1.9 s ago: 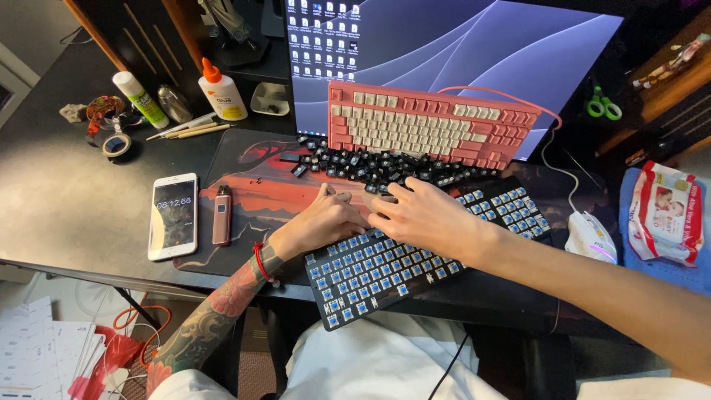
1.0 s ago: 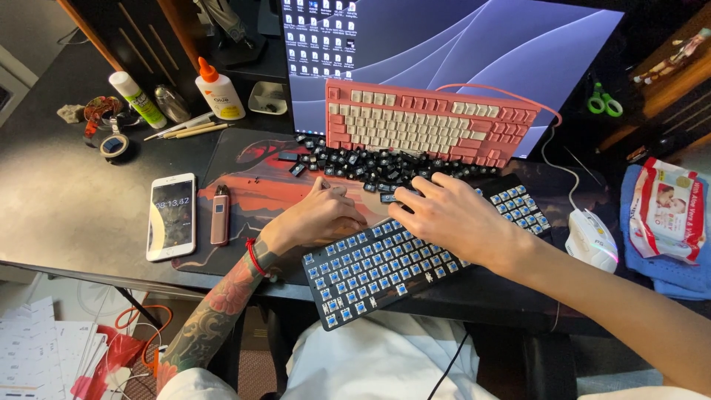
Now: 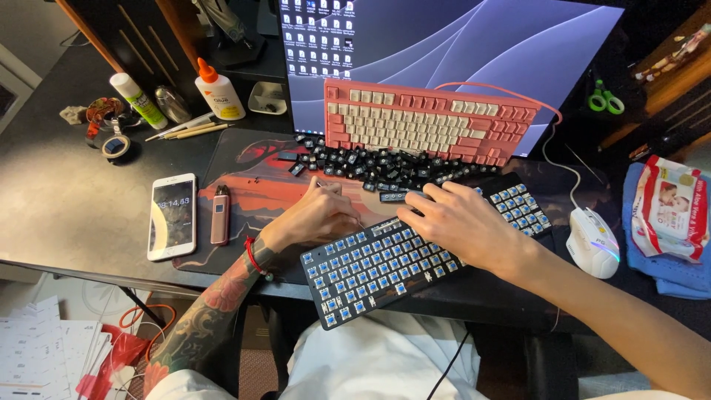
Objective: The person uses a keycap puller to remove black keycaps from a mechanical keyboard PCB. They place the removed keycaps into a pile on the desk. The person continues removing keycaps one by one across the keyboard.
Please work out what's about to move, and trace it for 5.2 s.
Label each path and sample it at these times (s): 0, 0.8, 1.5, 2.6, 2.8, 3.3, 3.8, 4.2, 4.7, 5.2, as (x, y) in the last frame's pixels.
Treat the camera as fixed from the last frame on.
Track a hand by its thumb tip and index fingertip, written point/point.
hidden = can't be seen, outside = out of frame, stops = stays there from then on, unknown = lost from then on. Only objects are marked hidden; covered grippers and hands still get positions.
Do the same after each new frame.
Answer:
black keyboard with exposed blue switches: (423, 247) (423, 247) (423, 247) (399, 240) (387, 236) (390, 234) (392, 242) stops
black-handled screwdriver: (407, 214) (375, 240) (355, 191) (305, 177) (384, 184) (495, 183) (501, 183) (508, 186) stops
left hand: (357, 223)/(356, 225) (346, 195)/(344, 191) (303, 196)/(310, 195) (329, 298)/(335, 235) (309, 288)/(319, 223) (290, 293)/(265, 211) (286, 289)/(260, 224) (285, 285)/(265, 219) (282, 278)/(266, 214) (290, 269)/(270, 214)
right hand: (443, 220)/(415, 216) (381, 237)/(371, 234) (352, 201)/(351, 198) (305, 194)/(304, 194) (386, 199)/(386, 191) (489, 183)/(489, 184) (494, 190)/(491, 200) (499, 192)/(497, 210) (497, 196)/(502, 213) (498, 196)/(501, 218)

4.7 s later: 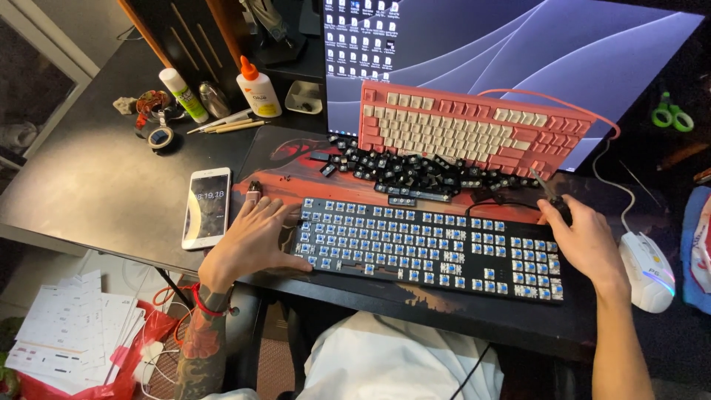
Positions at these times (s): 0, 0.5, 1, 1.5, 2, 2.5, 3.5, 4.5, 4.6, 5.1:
black keyboard with exposed blue switches: (428, 247) (428, 249) (428, 251) (422, 255) (412, 254) stops
black-handled screwdriver: (552, 199) (557, 200) (555, 203) (540, 217) (524, 242) (525, 247) (416, 216) (407, 207) stops
left hand: (312, 269)/(302, 205) (323, 261)/(306, 205) (313, 272)/(301, 207) (306, 260)/(294, 213) (305, 230)/(290, 203) (331, 238)/(326, 219) (370, 252)/(370, 240) (361, 261)/(372, 246) (360, 259)/(371, 244) (361, 255)/(370, 239)
right hand: (543, 204)/(547, 223) (544, 204)/(545, 228) (542, 205)/(544, 233) (530, 224)/(536, 243) (514, 253)/(527, 271) (512, 256)/(523, 271) (410, 219)/(410, 215) (401, 205)/(403, 210) (399, 205)/(401, 210) (396, 201)/(401, 209)

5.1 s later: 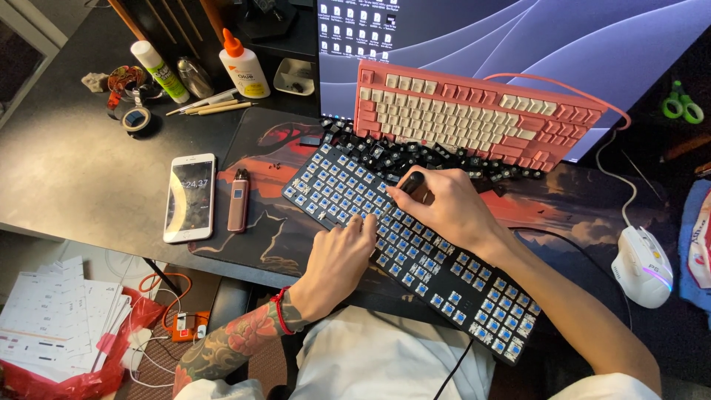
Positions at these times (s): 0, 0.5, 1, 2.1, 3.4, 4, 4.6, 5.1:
black-handled screwdriver: (405, 191) (396, 191) (384, 192) (399, 184) (384, 187) stops
right hand: (395, 188)/(399, 197) (384, 188)/(410, 203) (376, 197)/(386, 209) (383, 173)/(400, 187) (379, 192)/(386, 170) (372, 189)/(387, 187) (380, 189)/(380, 173) (380, 195)/(380, 175)

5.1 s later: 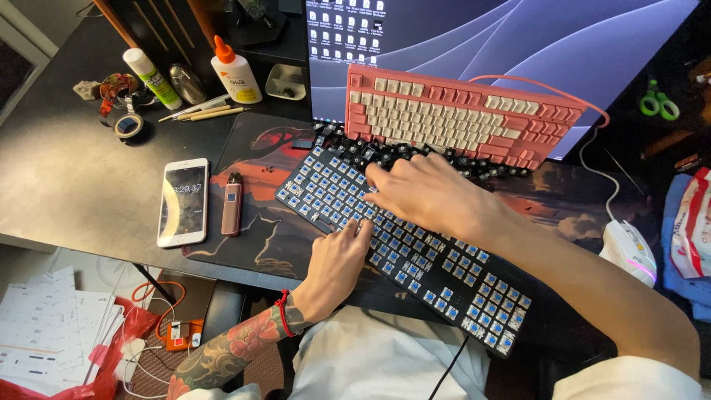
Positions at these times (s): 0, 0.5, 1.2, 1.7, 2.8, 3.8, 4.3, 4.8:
right hand: (374, 196)/(373, 177) (378, 195)/(379, 171) (380, 211)/(377, 195) (371, 212)/(371, 181) (381, 193)/(392, 194) (362, 184)/(397, 198) (371, 193)/(375, 196) (403, 196)/(407, 196)

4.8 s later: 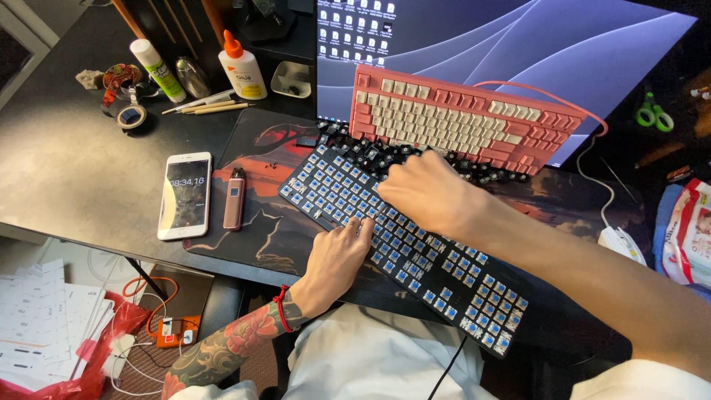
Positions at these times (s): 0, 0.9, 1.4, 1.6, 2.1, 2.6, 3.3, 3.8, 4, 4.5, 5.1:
right hand: (406, 198)/(410, 197) (382, 194)/(364, 162) (382, 200)/(378, 188) (376, 191)/(380, 177) (379, 195)/(376, 176) (380, 202)/(380, 191) (406, 199)/(381, 189) (403, 194)/(404, 198) (406, 201)/(386, 196) (399, 208)/(384, 203) (395, 199)/(385, 201)

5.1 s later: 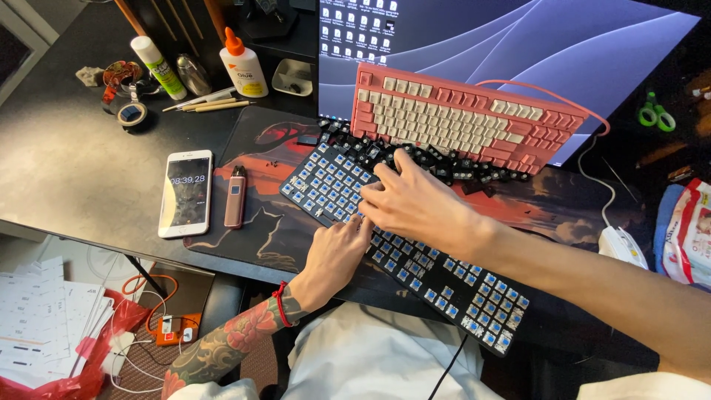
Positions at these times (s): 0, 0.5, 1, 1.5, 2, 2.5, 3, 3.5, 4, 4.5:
black-handled screwdriver: (379, 187) (382, 189) (382, 188) (383, 189) (392, 189) (395, 192) (399, 191) (402, 193) (401, 194) (390, 196)
right hand: (397, 198)/(387, 200) (394, 196)/(397, 188) (397, 199)/(402, 195) (409, 192)/(395, 193) (425, 189)/(403, 187) (441, 188)/(412, 189) (444, 187)/(417, 190) (439, 191)/(417, 191) (428, 193)/(412, 192) (418, 197)/(398, 197)

